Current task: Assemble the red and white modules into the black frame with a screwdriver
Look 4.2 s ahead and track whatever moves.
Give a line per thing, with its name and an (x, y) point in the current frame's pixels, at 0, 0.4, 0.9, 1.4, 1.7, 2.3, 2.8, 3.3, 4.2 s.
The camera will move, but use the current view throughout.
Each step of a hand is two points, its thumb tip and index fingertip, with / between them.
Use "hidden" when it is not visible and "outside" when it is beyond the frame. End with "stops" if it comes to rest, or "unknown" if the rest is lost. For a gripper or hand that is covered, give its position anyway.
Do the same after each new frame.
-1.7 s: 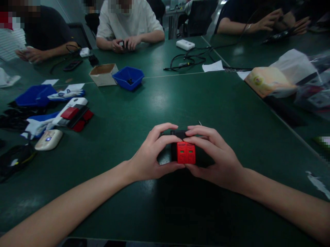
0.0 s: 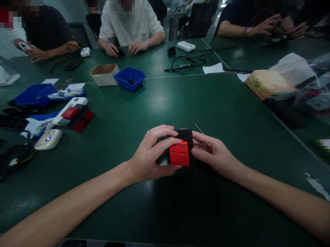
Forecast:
red and white module block in black frame: (180, 148) (179, 142) (177, 129) (169, 127) (157, 128) (147, 123) (153, 127) stops
small black clamp bracket: hidden hidden hidden hidden hidden (164, 146) (164, 146) (164, 146) (161, 155)
left hand: (181, 167)/(182, 143) (179, 157)/(177, 134) (169, 144)/(167, 125) (166, 141)/(164, 119) (158, 133)/(159, 119) (151, 115)/(152, 114) (162, 129)/(155, 118) (160, 127)/(156, 117) (141, 110)/(158, 114)
right hand: (189, 153)/(176, 130) (191, 151)/(176, 126) (184, 146)/(185, 117) (178, 146)/(176, 123) (170, 149)/(160, 128) (163, 156)/(161, 135) (167, 152)/(163, 142) (165, 154)/(164, 146) (166, 158)/(158, 152)

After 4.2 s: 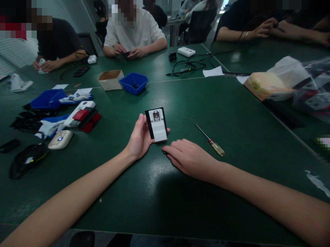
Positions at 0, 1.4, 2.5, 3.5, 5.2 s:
red and white module block in black frame: (157, 125) (169, 128) (170, 128) (168, 129) (161, 128)
small black clamp bracket: (165, 152) (173, 139) (175, 136) (173, 136) (165, 130)
left hand: (147, 111)/(161, 114) (176, 145)/(167, 117) (175, 143)/(167, 117) (173, 139)/(166, 119) (168, 131)/(162, 119)
right hand: (169, 156)/(161, 150) (179, 140)/(176, 141) (179, 139)/(178, 137) (177, 139)/(175, 136) unknown

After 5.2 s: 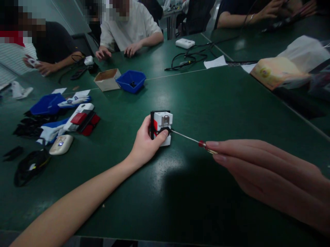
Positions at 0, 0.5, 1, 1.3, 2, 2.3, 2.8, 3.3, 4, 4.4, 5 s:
red and white module block in black frame: (161, 128) (161, 127) (162, 127) (162, 127) (161, 126) (161, 127) (161, 126) (163, 126) (164, 126) (167, 129) (171, 132)
screwdriver with red and amber handle: hidden hidden hidden (201, 143) (202, 143) (205, 143) (203, 148) (204, 147) (206, 147) (197, 146) (193, 152)
small black clamp bracket: (165, 130) (165, 129) (165, 129) (165, 129) (164, 129) (165, 129) (166, 130) (167, 132) (168, 132) (172, 136) (175, 141)
left hand: (169, 131)/(163, 117) (168, 130)/(162, 118) (168, 130)/(162, 118) (168, 130)/(161, 117) (168, 130)/(161, 117) (168, 131)/(161, 117) (170, 132)/(159, 116) (170, 134)/(160, 115) (171, 135)/(161, 116) (174, 140)/(164, 118) (176, 145)/(167, 121)

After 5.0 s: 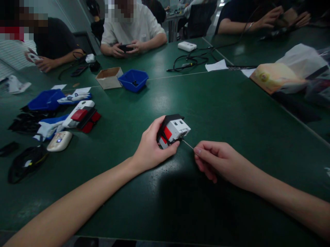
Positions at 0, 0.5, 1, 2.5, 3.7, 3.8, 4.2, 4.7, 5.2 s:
red and white module block in black frame: (173, 131) (173, 130) (174, 130) (175, 128) (174, 131) (172, 129) (167, 126) (165, 126) (162, 125)
screwdriver with red and amber handle: (195, 150) (195, 150) (194, 150) (197, 149) (196, 150) (197, 146) (189, 142) (201, 140) (214, 119)
small black clamp bracket: (177, 140) (177, 140) (177, 140) (178, 138) (177, 141) (175, 139) (170, 132) (169, 129) (165, 126)
left hand: (178, 143)/(170, 119) (178, 143)/(170, 119) (179, 144)/(170, 118) (178, 142)/(171, 117) (178, 143)/(170, 116) (177, 141)/(168, 116) (174, 134)/(165, 118) (173, 131)/(164, 117) (170, 127)/(162, 117)
right hand: (188, 151)/(198, 165) (188, 149)/(195, 159) (184, 154)/(195, 158) (188, 146)/(197, 159) (188, 150)/(197, 159) (191, 145)/(199, 156) (196, 145)/(188, 145) (198, 145)/(190, 134) (214, 121)/(211, 113)

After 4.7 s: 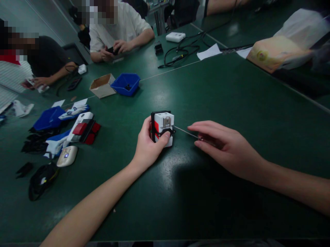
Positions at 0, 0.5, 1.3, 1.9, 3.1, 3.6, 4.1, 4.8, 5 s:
screwdriver with red and amber handle: (199, 137) (211, 113) (195, 151) (198, 148) (195, 150) (195, 148) (198, 148) (196, 146) (196, 150)
right hand: (197, 142)/(188, 133) (210, 115)/(206, 108) (206, 163)/(190, 162) (201, 163)/(193, 150) (207, 161)/(193, 155) (208, 159)/(194, 154) (208, 159)/(197, 153) (206, 155)/(197, 148) (207, 160)/(195, 155)

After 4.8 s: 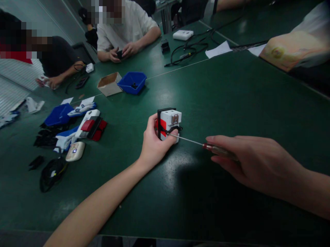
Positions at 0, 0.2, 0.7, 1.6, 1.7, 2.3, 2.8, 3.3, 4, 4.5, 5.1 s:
red and white module block in black frame: (169, 124) (170, 124) (170, 124) (170, 124) (170, 124) (171, 124) (171, 125) (171, 125) (165, 125) (120, 98) (111, 100)
screwdriver with red and amber handle: (205, 145) (204, 149) (204, 150) (203, 152) (203, 153) (207, 149) (208, 149) (209, 147) (200, 130) (198, 125) (197, 127)
left hand: (178, 131)/(166, 118) (179, 131)/(166, 117) (179, 132)/(166, 117) (179, 132)/(166, 117) (179, 132)/(166, 117) (179, 133)/(166, 117) (179, 133)/(166, 116) (179, 134)/(166, 116) (173, 128)/(162, 116) (123, 108)/(118, 91) (118, 107)/(107, 97)
right hand: (215, 155)/(205, 148) (216, 160)/(203, 155) (215, 162)/(203, 157) (215, 165)/(203, 157) (216, 165)/(202, 159) (215, 161)/(208, 156) (214, 160)/(211, 155) (214, 158)/(215, 153) (203, 132)/(195, 133) (200, 128)/(193, 130) (199, 129)/(192, 131)

